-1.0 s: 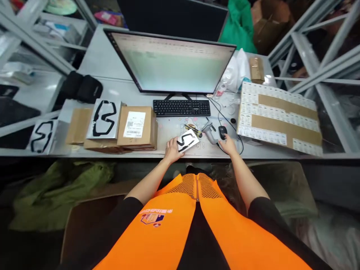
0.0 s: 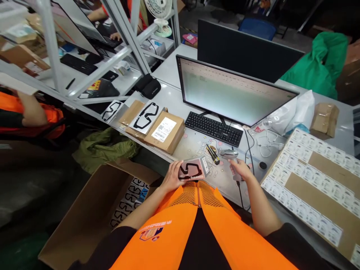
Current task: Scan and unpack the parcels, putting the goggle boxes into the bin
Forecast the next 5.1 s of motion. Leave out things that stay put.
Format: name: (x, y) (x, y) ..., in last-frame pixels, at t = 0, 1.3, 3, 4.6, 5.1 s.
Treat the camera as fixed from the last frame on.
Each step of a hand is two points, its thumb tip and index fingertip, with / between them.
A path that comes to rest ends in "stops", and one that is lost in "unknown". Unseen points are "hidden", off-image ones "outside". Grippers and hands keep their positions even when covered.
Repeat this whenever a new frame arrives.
silver goggle box: (192, 170) (102, 103) stops
silver goggle box: (146, 117) (146, 117) (195, 146) (153, 145) (78, 98)
gray barcode scanner: (231, 157) hidden (233, 165) (227, 156) hidden
left hand: (186, 178)/(183, 161) (109, 107)/(89, 103) (188, 169)/(177, 139) (148, 165)/(130, 141) (86, 114)/(57, 99)

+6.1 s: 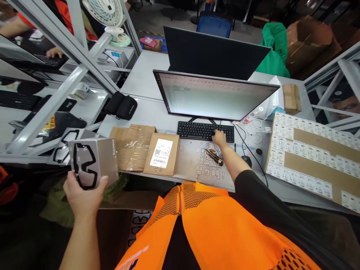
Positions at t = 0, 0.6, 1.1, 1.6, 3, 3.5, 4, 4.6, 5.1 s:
silver goggle box: (93, 162) (106, 172) (114, 172) (175, 166) hidden (83, 156) (48, 141) (43, 142) (43, 142)
left hand: (109, 176)/(73, 165) (121, 185)/(86, 179) (128, 184)/(92, 179) (170, 183)/(146, 171) unknown
right hand: (214, 137)/(214, 134) (217, 148)/(216, 143) (219, 145)/(218, 143) (226, 165)/(231, 158) unknown

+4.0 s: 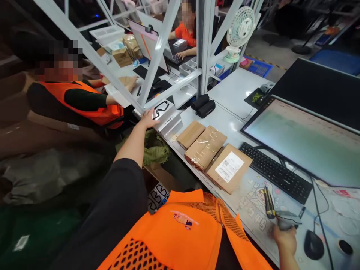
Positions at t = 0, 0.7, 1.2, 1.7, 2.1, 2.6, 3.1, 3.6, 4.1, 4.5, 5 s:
gray barcode scanner: (287, 220) (288, 222) (290, 225) (294, 217) (299, 220) (307, 223) (299, 225) (306, 227) (292, 217) (292, 220) (296, 221)
small cardboard parcel with white label: (229, 168) (229, 168) (229, 168) (229, 168) (232, 166) (230, 163) (265, 196) (251, 194) (248, 195) (246, 191) (243, 190)
left hand: (160, 122)/(152, 108) (176, 137)/(178, 136) (173, 132)/(174, 130) (181, 143)/(181, 138) (233, 175)/(223, 157) (237, 177)/(219, 152) (259, 221)/(254, 184) (242, 198)/(236, 183) (241, 207)/(237, 190) (244, 214)/(237, 185) (242, 212)/(234, 183)
right hand: (276, 222)/(285, 216) (280, 226)/(301, 232) (279, 232)/(298, 238) (286, 216)/(295, 211) (277, 189)/(280, 181) (292, 212)/(294, 205) (281, 224)/(293, 223) (288, 227)/(284, 226) (277, 220)/(274, 214) (278, 222)/(286, 219) (285, 193)/(287, 187)

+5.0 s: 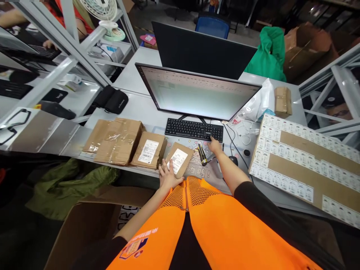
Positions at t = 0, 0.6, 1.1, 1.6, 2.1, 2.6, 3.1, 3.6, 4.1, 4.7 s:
yellow and black utility knife: (202, 154) (202, 155) (214, 159) (205, 153) (205, 157) (211, 170) (208, 168) (212, 168) (208, 168) (196, 154)
small cardboard parcel with white label: (178, 160) (181, 163) (190, 155) (189, 157) (189, 158) (188, 149) (193, 156) (191, 158) (192, 163) (183, 159)
left hand: (183, 177)/(170, 159) (178, 178)/(170, 158) (187, 170)/(181, 147) (181, 169)/(186, 147) (182, 168)/(186, 147) (187, 159)/(177, 143) (185, 164)/(200, 155) (188, 171)/(197, 150) (185, 172)/(187, 149) (180, 163)/(170, 148)
right hand: (209, 143)/(211, 138) (199, 154)/(201, 145) (204, 147)/(206, 153) (202, 152)/(201, 148) (203, 159)/(202, 153) (208, 172)/(208, 168) (204, 168)/(204, 164) (207, 167)/(207, 162) (202, 171)/(202, 163) (196, 160)/(192, 155)

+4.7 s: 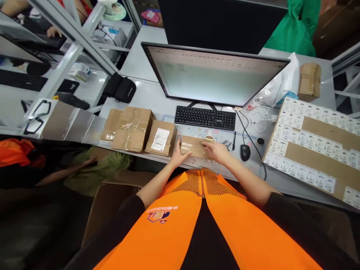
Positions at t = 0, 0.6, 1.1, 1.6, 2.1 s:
yellow and black utility knife: (207, 143) (213, 150) (207, 136) stops
small cardboard parcel with white label: (193, 147) (197, 147) (200, 151) stops
left hand: (191, 151)/(180, 136) (190, 153)/(182, 140) (194, 147)/(197, 139) (192, 150)/(195, 141) (185, 155)/(185, 158)
right hand: (207, 148)/(202, 143) (215, 153)/(207, 146) (208, 134)/(205, 129) (201, 149)/(200, 141) (199, 162)/(197, 153)

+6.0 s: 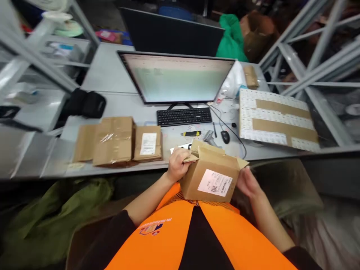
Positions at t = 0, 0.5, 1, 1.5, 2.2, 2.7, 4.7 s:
gray barcode scanner: (210, 138) (210, 138) (210, 138) (209, 137) (220, 148) (211, 141) hidden
silver goggle box: (181, 149) (191, 157) (187, 150) (188, 150) (183, 138) (182, 137) (59, 150)
left hand: (193, 160)/(189, 158) (216, 150)/(212, 145) (188, 159)/(185, 142) (184, 162)/(179, 146) (183, 140)/(189, 141) (181, 141)/(187, 142) (101, 146)/(82, 140)

